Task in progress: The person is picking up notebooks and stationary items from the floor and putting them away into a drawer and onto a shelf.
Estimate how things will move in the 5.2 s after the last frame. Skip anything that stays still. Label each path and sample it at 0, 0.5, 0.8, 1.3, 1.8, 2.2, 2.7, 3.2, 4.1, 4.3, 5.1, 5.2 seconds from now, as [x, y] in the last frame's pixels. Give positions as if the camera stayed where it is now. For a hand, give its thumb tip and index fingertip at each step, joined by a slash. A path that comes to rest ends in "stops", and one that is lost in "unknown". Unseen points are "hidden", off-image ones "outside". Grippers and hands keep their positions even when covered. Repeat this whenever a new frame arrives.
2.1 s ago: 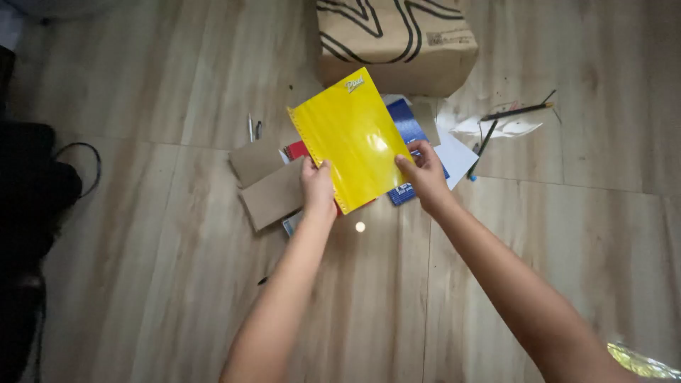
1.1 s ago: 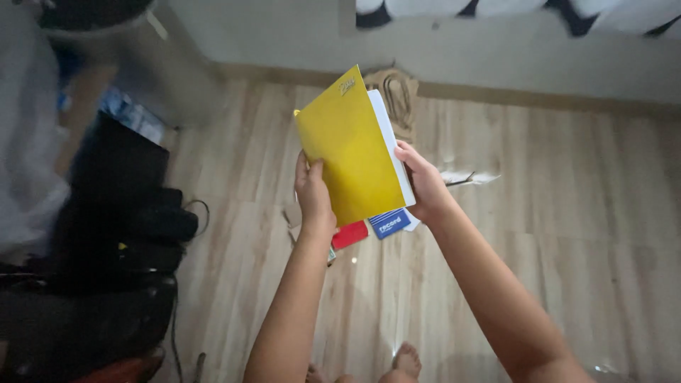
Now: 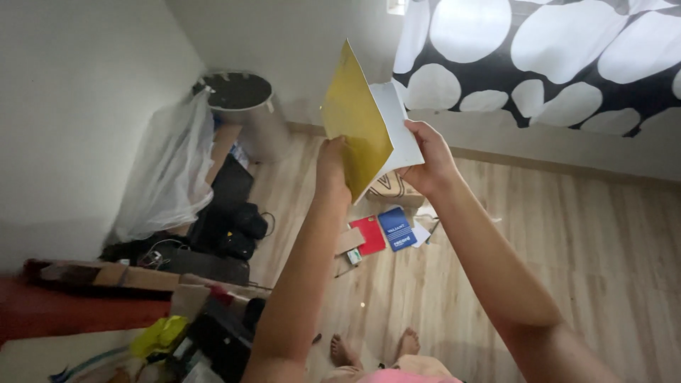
yellow notebook: [362, 126] [396, 94] [426, 59] [448, 108] [403, 332] outside outside outside outside outside outside outside
left hand: [342, 136]/[345, 131] [342, 114]/[356, 111] [341, 100]/[356, 92] [328, 156]/[331, 136] [312, 337]/[295, 305] outside outside outside outside outside outside outside
right hand: [410, 121]/[389, 122] [415, 91]/[398, 91] [417, 68]/[398, 70] [414, 90]/[378, 91] [373, 247]/[341, 261] outside outside outside outside outside outside outside

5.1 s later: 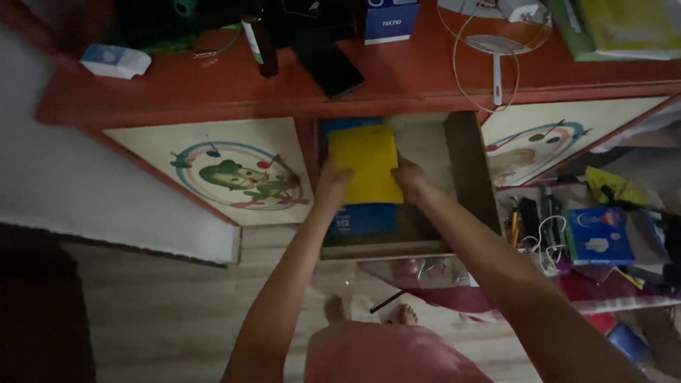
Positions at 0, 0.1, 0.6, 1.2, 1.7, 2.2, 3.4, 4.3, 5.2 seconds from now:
yellow notebook: [364, 164] [365, 155] [367, 151] [371, 155] [362, 185] [362, 185] hidden hidden hidden
left hand: [351, 169]/[351, 151] [361, 179]/[353, 157] [364, 186]/[366, 173] [387, 185]/[379, 165] [456, 182]/[446, 140] [658, 291]/[675, 238] outside outside outside
right hand: [388, 168]/[384, 156] [391, 163]/[384, 152] [389, 163]/[395, 146] [395, 171]/[400, 144] [473, 191]/[507, 157] outside outside outside outside

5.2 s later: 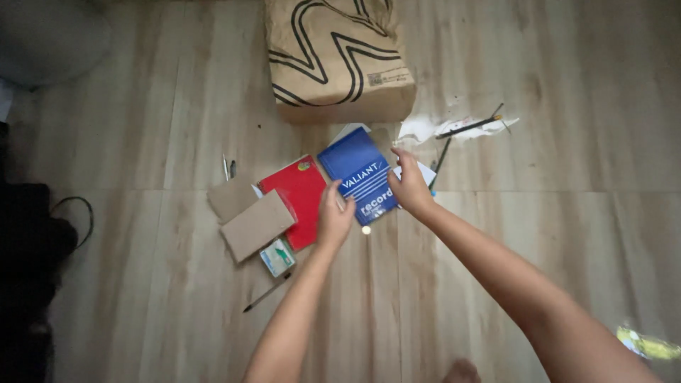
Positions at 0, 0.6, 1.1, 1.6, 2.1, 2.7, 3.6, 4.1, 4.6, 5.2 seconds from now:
blue Valiant record book: [360, 176] [365, 162] [369, 154] [365, 109] [365, 95] [371, 86] [388, 97] [382, 105] [325, 92] [363, 93]
left hand: [351, 197]/[339, 180] [369, 178]/[344, 170] [363, 167]/[361, 163] [342, 149]/[342, 132] [384, 137]/[338, 98] [317, 130]/[350, 107] [382, 130]/[357, 93] [364, 131]/[364, 118] [297, 114]/[307, 103] [307, 109]/[332, 95]
right hand: [390, 173]/[394, 148] [391, 167]/[395, 147] [394, 166]/[400, 148] [427, 110]/[394, 121] [404, 123]/[389, 104] [449, 99]/[438, 80] [428, 108]/[413, 99] [442, 99]/[421, 101] [426, 98]/[414, 90] [429, 105]/[413, 92]

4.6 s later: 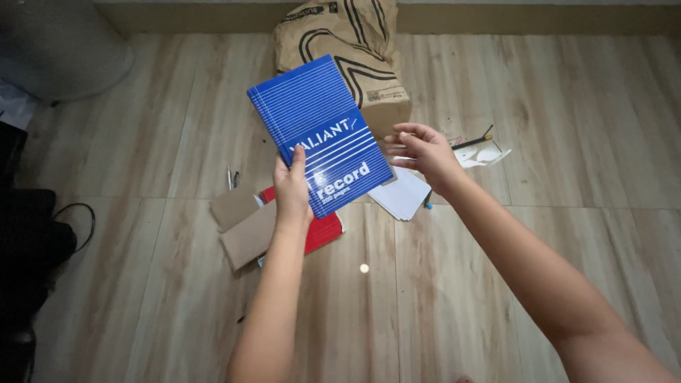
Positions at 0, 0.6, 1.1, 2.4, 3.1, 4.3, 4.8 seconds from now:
blue Valiant record book: [321, 136] [352, 133] [365, 82] hidden hidden hidden hidden
left hand: [297, 145]/[305, 137] [305, 135]/[326, 126] [251, 91]/[289, 78] unknown
right hand: [404, 133]/[394, 128] [403, 134]/[390, 125] [461, 83]/[433, 63] unknown

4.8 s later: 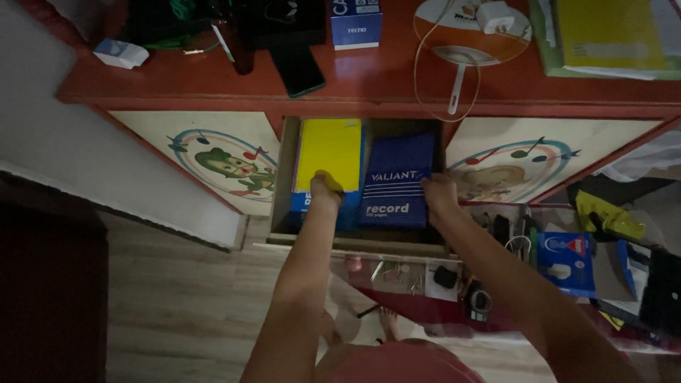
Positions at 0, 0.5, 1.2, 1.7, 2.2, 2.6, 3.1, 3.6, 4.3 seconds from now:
yellow notebook: [330, 154] [309, 142] [320, 140] [328, 150] [329, 150] [365, 157] [365, 157] [365, 157] hidden
blue Valiant record book: [398, 180] [361, 175] [333, 190] [341, 196] hidden hidden hidden hidden hidden
left hand: [321, 174]/[327, 171] [296, 153]/[305, 148] [311, 157]/[318, 154] [318, 172]/[322, 168] [320, 156]/[306, 149] [390, 130]/[378, 108] [616, 196]/[614, 158] outside outside
right hand: [424, 179]/[421, 177] [387, 172]/[380, 170] [348, 161]/[347, 160] [349, 159]/[351, 156] [352, 149]/[360, 140] [444, 125]/[435, 117] outside outside outside

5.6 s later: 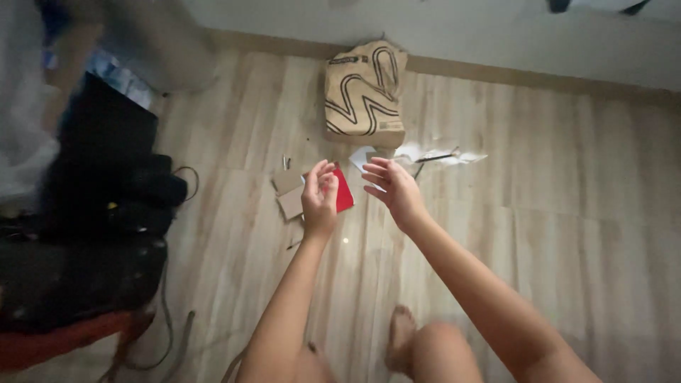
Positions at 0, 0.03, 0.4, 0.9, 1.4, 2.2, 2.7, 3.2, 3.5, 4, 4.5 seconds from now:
red spiral notebook: [337, 190] [337, 190] [337, 190] [337, 190] [342, 156] [347, 127] [340, 81] [316, 49] [231, 72] [0, 227] outside
left hand: [333, 177]/[326, 162] [332, 175]/[325, 161] [333, 174]/[328, 163] [345, 179]/[336, 165] [345, 177]/[334, 164] [339, 139]/[331, 138] [314, 91]/[319, 79] [254, 78]/[273, 36] [141, 177]/[161, 109] unknown
right hand: [392, 162]/[374, 160] [390, 160]/[372, 158] [371, 151]/[368, 152] [362, 160]/[366, 151] [361, 159]/[368, 152] [382, 122]/[382, 118] [416, 93]/[418, 83] [464, 13]/[407, 21] [391, 32]/[331, 56] [47, 256]/outside unknown

